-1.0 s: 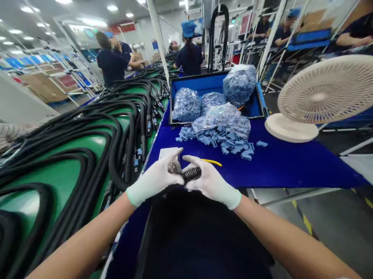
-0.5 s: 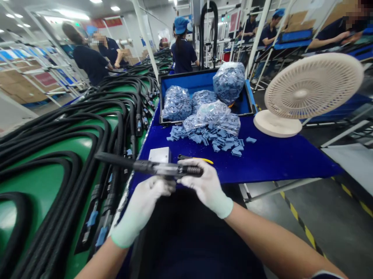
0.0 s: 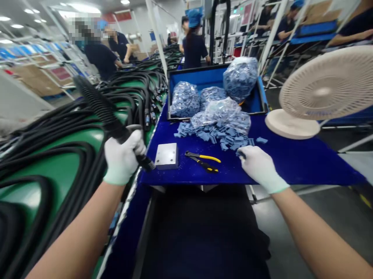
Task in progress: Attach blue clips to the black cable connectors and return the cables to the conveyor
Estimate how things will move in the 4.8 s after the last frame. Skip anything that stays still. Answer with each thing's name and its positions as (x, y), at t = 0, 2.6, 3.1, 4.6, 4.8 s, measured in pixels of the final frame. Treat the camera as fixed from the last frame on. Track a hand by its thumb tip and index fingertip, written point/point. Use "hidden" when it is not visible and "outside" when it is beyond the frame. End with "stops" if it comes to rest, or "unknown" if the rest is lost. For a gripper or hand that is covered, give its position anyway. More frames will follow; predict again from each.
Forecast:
black corrugated cable with connector: (115, 128) (119, 186) hidden hidden hidden
black corrugated cable with connector: hidden (78, 179) (116, 185) (124, 164) (124, 165)
yellow-handled pliers: (202, 160) (202, 160) (197, 159) (182, 163) (185, 163)
small blue clip: (240, 153) (113, 211) hidden hidden hidden
left hand: (142, 133)/(140, 130) (95, 179)/(86, 174) (156, 174)/(157, 167) (170, 147)/(170, 142) (172, 145)/(169, 139)
right hand: (243, 156)/(239, 153) (136, 211)/(120, 197) (200, 167)/(203, 164) (182, 168)/(181, 166) (190, 167)/(185, 164)

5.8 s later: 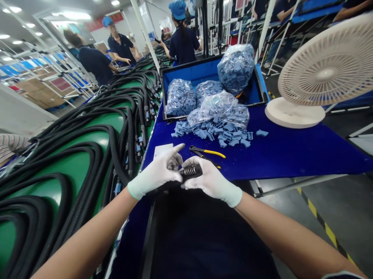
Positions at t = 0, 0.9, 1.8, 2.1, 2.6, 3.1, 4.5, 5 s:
black corrugated cable with connector: (134, 181) (103, 131) (125, 129) (125, 129) (103, 192) (103, 192) hidden hidden
black corrugated cable with connector: hidden hidden hidden hidden hidden (16, 232) (110, 175) (111, 176)
yellow-handled pliers: (206, 154) (206, 154) (206, 154) (206, 154) (206, 154) (206, 154) (175, 170) (173, 168)
small blue clip: hidden hidden (147, 153) (141, 155) (92, 232) (92, 232) hidden hidden
left hand: (185, 177)/(188, 151) (135, 132)/(135, 132) (145, 137)/(143, 134) (145, 136)/(145, 133) (88, 210)/(90, 207) (30, 218)/(44, 213) (154, 163)/(160, 159) (157, 168)/(162, 162)
right hand: (185, 187)/(183, 168) (207, 138)/(209, 135) (153, 155)/(155, 156) (147, 160)/(157, 158) (156, 160)/(156, 160) (134, 204)/(125, 193) (171, 183)/(169, 180) (183, 175)/(170, 174)

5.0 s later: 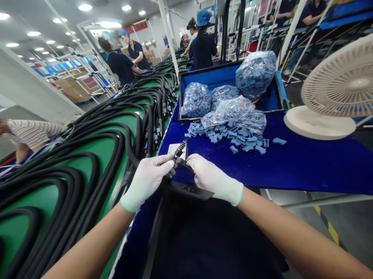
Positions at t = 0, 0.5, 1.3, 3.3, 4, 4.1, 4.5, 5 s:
black corrugated cable with connector: (135, 164) (135, 164) (140, 163) (138, 124) (150, 126) (151, 125) (112, 170) (113, 182)
yellow-handled pliers: (188, 164) (193, 165) (205, 155) (216, 158) stops
small blue clip: hidden hidden hidden (226, 148) (161, 148) (161, 147) (104, 197) (105, 208)
left hand: (174, 162)/(178, 157) (181, 150)/(187, 147) (181, 143)/(182, 138) (162, 127)/(158, 126) (167, 133)/(166, 130) (167, 133)/(166, 130) (111, 175)/(114, 173) unknown
right hand: (196, 173)/(184, 170) (196, 170)/(190, 161) (205, 174)/(204, 158) (226, 150)/(226, 147) (165, 151)/(172, 154) (164, 152)/(171, 154) (170, 154)/(169, 152) (155, 178)/(151, 173)

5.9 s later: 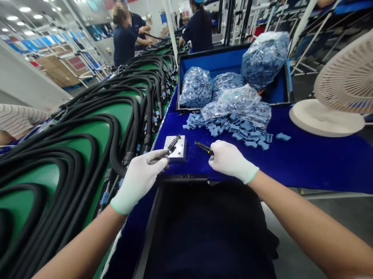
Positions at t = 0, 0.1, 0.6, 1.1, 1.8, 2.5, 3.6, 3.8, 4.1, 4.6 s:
black corrugated cable with connector: (121, 170) (121, 166) (122, 162) (124, 160) (129, 160) (138, 161) hidden hidden (136, 111) (148, 112)
yellow-handled pliers: (208, 150) (206, 149) (191, 159) (192, 158) (194, 162) (220, 152) stops
small blue clip: hidden hidden hidden hidden hidden hidden hidden (210, 130) (210, 127) (162, 142)
left hand: (169, 158)/(168, 151) (171, 152)/(170, 147) (173, 149)/(173, 144) (182, 138)/(185, 133) (186, 139)/(184, 130) (201, 164)/(210, 161) unknown
right hand: (214, 157)/(215, 157) (211, 157)/(209, 158) (192, 171)/(182, 168) (194, 166)/(187, 155) (196, 164)/(193, 162) (204, 171)/(205, 148) (215, 135)/(212, 132) (214, 133)/(214, 132) (213, 131)/(213, 129) (164, 144)/(171, 146)

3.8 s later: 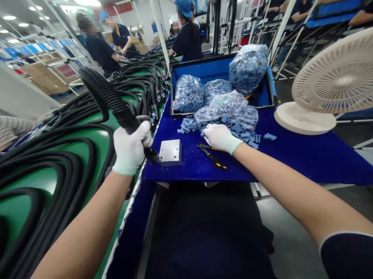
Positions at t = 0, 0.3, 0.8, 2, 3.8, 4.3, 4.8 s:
black corrugated cable with connector: hidden (131, 120) (142, 119) (79, 213) hidden hidden hidden
black corrugated cable with connector: hidden hidden hidden outside (116, 172) (117, 172) (115, 169)
yellow-handled pliers: (212, 154) (212, 154) (212, 154) (212, 154) (190, 167) (188, 163) (197, 160)
small blue clip: (203, 133) (202, 131) (158, 147) (70, 263) hidden hidden hidden
right hand: (207, 136)/(207, 135) (206, 134)/(206, 132) (160, 149)/(167, 151) (139, 196)/(131, 187) (189, 174)/(188, 175) (191, 168)/(191, 168) unknown

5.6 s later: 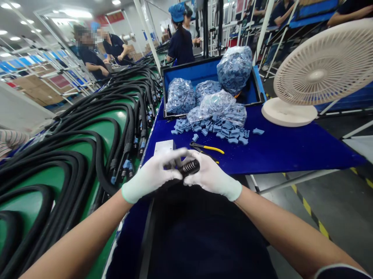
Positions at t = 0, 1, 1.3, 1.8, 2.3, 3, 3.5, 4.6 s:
black corrugated cable with connector: (119, 191) (105, 126) (126, 123) (139, 124) (141, 121) (101, 200) stops
small blue clip: hidden (246, 138) (233, 140) (189, 152) (157, 143) (97, 234) stops
left hand: (183, 173)/(188, 151) (135, 131)/(133, 127) (145, 129)/(143, 125) (151, 130)/(150, 127) (152, 131)/(152, 126) (69, 241)/(67, 234) outside (104, 227)/(94, 227)
right hand: (187, 182)/(178, 156) (242, 140)/(251, 142) (232, 143)/(237, 143) (182, 156)/(183, 157) (151, 152)/(158, 152) (158, 154)/(158, 154) stops

